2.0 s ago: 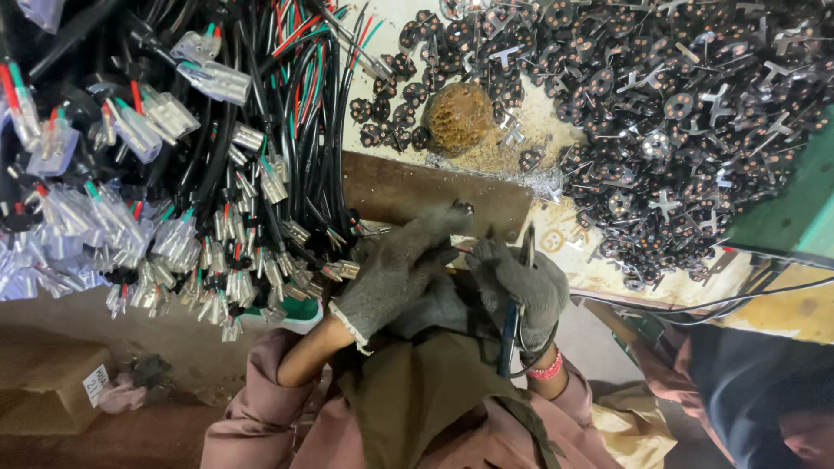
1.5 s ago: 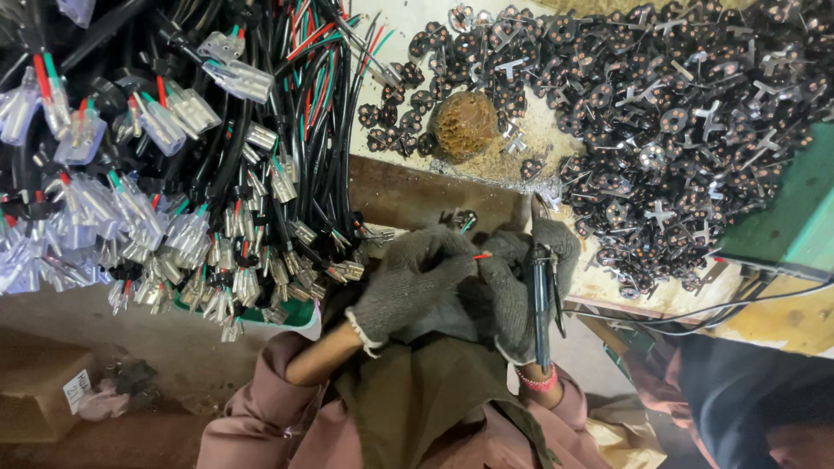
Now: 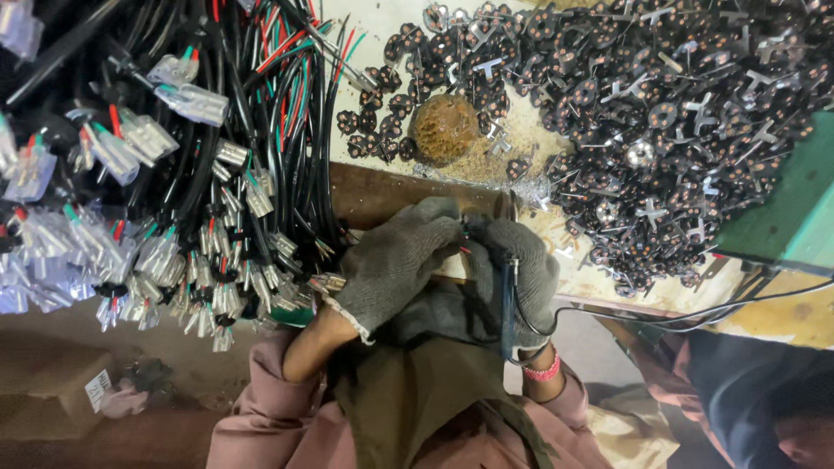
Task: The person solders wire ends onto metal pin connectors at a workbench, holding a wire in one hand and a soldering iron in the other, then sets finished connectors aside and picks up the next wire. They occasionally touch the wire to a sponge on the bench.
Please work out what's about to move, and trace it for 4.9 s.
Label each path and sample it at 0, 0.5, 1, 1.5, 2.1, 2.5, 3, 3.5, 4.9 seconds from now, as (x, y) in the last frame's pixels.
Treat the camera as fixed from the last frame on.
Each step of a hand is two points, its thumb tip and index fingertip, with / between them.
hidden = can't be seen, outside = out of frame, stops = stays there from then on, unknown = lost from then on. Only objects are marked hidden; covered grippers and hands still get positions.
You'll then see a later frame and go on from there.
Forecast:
blue-handled soldering iron: (509, 280) (505, 278) (507, 276) (528, 306) (510, 311) stops
left hand: (446, 254)/(452, 234) (457, 249)/(452, 234) (453, 239)/(445, 231) (457, 235)/(449, 229) (463, 246)/(454, 229) (464, 236)/(454, 228) stops
right hand: (473, 250)/(489, 231) (462, 253)/(494, 228) (463, 247)/(498, 228) (496, 268)/(506, 246) (481, 284)/(492, 264) stops

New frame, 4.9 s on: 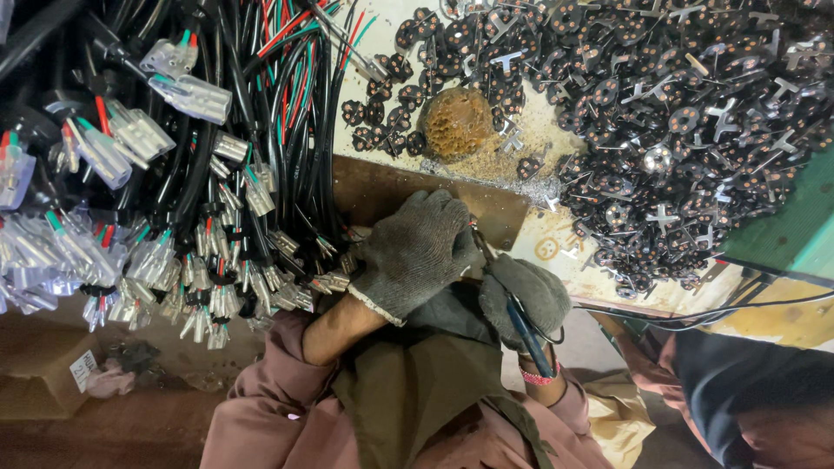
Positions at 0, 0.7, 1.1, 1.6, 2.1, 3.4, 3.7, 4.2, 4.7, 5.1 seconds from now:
blue-handled soldering iron: (513, 307) (516, 306) (501, 309) (515, 310) (511, 311) (528, 261) (514, 266) (586, 366) (559, 321) (514, 284)
black cable with round pin connector: (470, 223) (472, 223) (470, 226) (474, 228) (471, 228) (448, 217) (449, 218) (453, 217) (480, 235) (472, 235)
left hand: (467, 233)/(458, 227) (471, 233)/(458, 227) (470, 233)/(459, 226) (474, 234)/(457, 230) (473, 237)/(456, 233) (439, 230)/(431, 226) (444, 228)/(430, 225) (454, 230)/(446, 229) (476, 248)/(470, 239) (457, 268)/(457, 236)
right hand: (487, 279)/(499, 266) (481, 279)/(496, 264) (474, 284)/(486, 269) (486, 279)/(501, 267) (487, 275)/(500, 261) (506, 211)/(520, 201) (505, 238)/(495, 222) (574, 279)/(565, 278) (532, 275)/(515, 282) (498, 243)/(526, 230)

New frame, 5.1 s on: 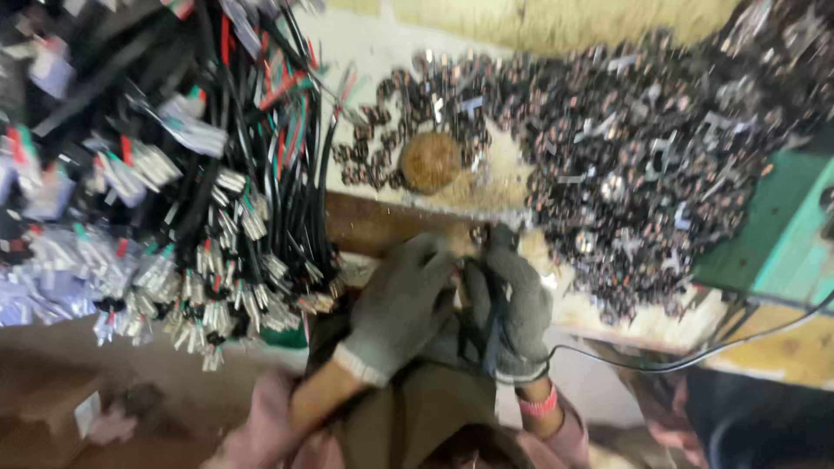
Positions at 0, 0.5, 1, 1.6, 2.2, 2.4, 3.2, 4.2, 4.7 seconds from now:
blue-handled soldering iron: (496, 313) (557, 336) (542, 309) (592, 326) (515, 325) (517, 321) (531, 327) (529, 325) (513, 306)
black cable with round pin connector: (457, 267) (473, 140) outside hidden hidden hidden hidden hidden hidden
black cable with red and green wires: hidden hidden hidden (506, 307) (448, 287) (444, 288) (455, 300) (463, 279) (411, 244)
left hand: (442, 297)/(440, 266) (572, 284)/(584, 263) (256, 116)/(246, 104) (416, 350)/(424, 327) (433, 303)/(434, 294) (434, 300)/(438, 277) (443, 304)/(444, 301) (452, 290)/(449, 281) (435, 239)/(420, 229)
right hand: (481, 273)/(505, 260) (509, 286)/(534, 276) (524, 270)/(548, 263) (533, 290)/(537, 267) (476, 294)/(501, 279) (463, 295)/(506, 275) (477, 304)/(519, 278) (481, 285)/(523, 275) (472, 272)/(514, 262)

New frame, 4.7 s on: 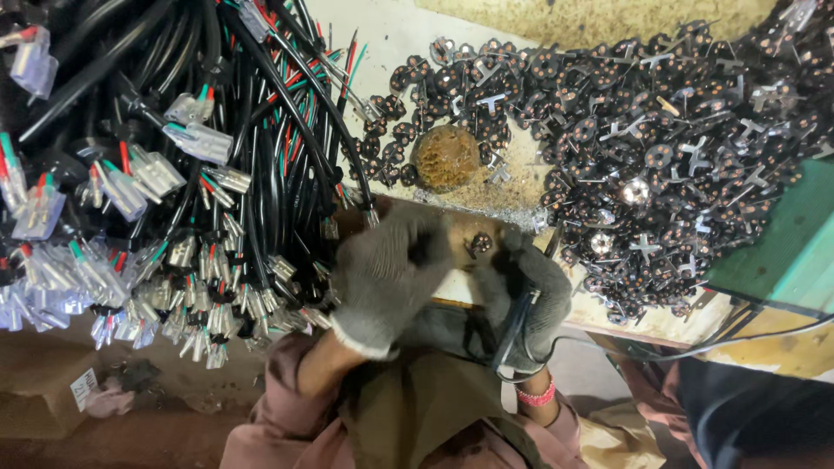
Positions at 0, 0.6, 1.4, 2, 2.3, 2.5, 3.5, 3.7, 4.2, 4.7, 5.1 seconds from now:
blue-handled soldering iron: (524, 306) (507, 298) (513, 330) (510, 330) (514, 330) (513, 327) (502, 332) (506, 329) (505, 328) (550, 305) (541, 314)
black cable with red and green wires: (424, 245) (416, 195) (461, 249) stops
left hand: (448, 240)/(434, 230) (424, 188)/(412, 192) (458, 264)/(448, 258) (466, 263)/(457, 259) (468, 265)/(459, 260) (468, 266)/(460, 256) (465, 267)/(457, 262) (468, 266)/(459, 258) (471, 278)/(460, 264) (469, 256)/(460, 247) (474, 272)/(465, 263)
right hand: (482, 270)/(526, 262) (467, 260)/(504, 250) (492, 306)/(507, 294) (486, 306)/(499, 292) (484, 305)/(497, 291) (482, 303)/(496, 290) (476, 306)/(489, 292) (480, 303)/(493, 288) (487, 304)/(497, 287) (539, 296)/(556, 258) (518, 285)/(519, 279)

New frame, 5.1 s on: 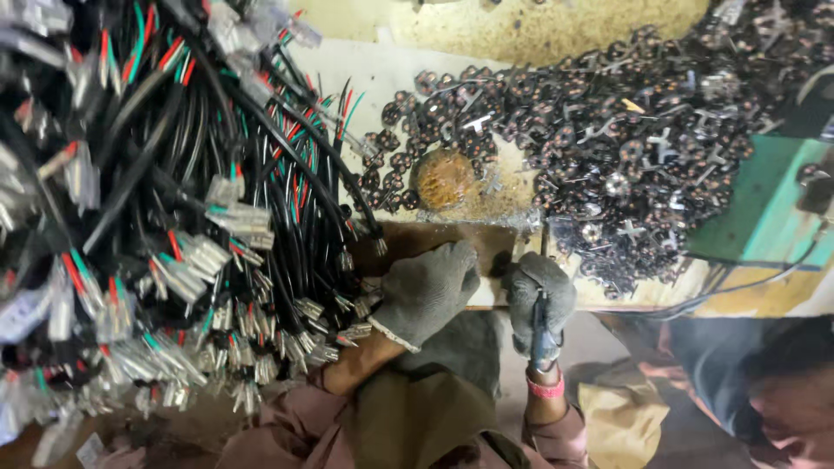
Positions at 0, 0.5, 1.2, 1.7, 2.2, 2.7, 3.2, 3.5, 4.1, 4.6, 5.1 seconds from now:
blue-handled soldering iron: (541, 302) (538, 315) (500, 314) (501, 334) (517, 302) (521, 309) (527, 294) (529, 298) (523, 322) (525, 337) (527, 340)
black cable with red and green wires: (464, 255) (462, 259) (444, 268) (440, 267) (453, 285) (458, 273) (461, 276) (460, 275) (467, 273) (467, 303) (466, 300)
round black pin connector: hidden (465, 258) (454, 267) (442, 258) (443, 258) (440, 245) (452, 250) (453, 253) (460, 254) hidden hidden
left hand: (474, 274)/(464, 268) (462, 274)/(455, 266) (443, 275)/(438, 272) (440, 292)/(443, 283) (449, 297)/(448, 287) (451, 283)/(447, 273) (459, 284)/(455, 275) (460, 285)/(453, 274) (461, 279)/(462, 275) (459, 310)/(456, 304) (460, 314)/(454, 311)
right hand: (516, 279)/(515, 273) (513, 290)/(529, 282) (461, 288)/(470, 276) (470, 300)/(470, 284) (467, 288)/(508, 259) (475, 290)/(510, 266) (477, 276)/(512, 251) (470, 277)/(483, 261) (487, 295)/(493, 274) (491, 310)/(503, 306) (483, 311)/(489, 292)

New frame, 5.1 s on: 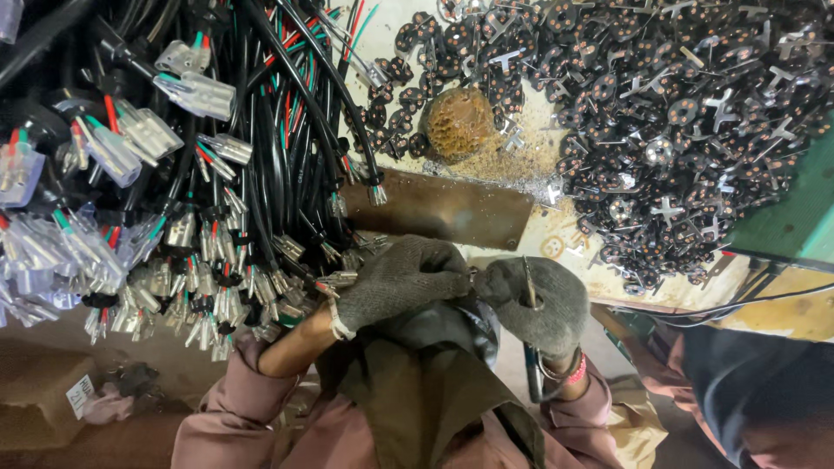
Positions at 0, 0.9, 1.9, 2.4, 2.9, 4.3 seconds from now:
blue-handled soldering iron: (532, 326) (541, 308) (517, 292) (520, 288) (534, 325) (516, 319)
black cable with red and green wires: (470, 275) (483, 258) (474, 258) (476, 236) stops
left hand: (461, 289)/(456, 286) (477, 264)/(474, 255) (454, 270)/(468, 247) (470, 238)/(470, 224) (468, 241)/(465, 224) (473, 256)/(472, 232)
right hand: (487, 289)/(497, 269) (481, 269)/(486, 253) (484, 259)/(498, 237) (478, 253)/(490, 221) (490, 294)/(504, 278) (486, 297)/(503, 281)

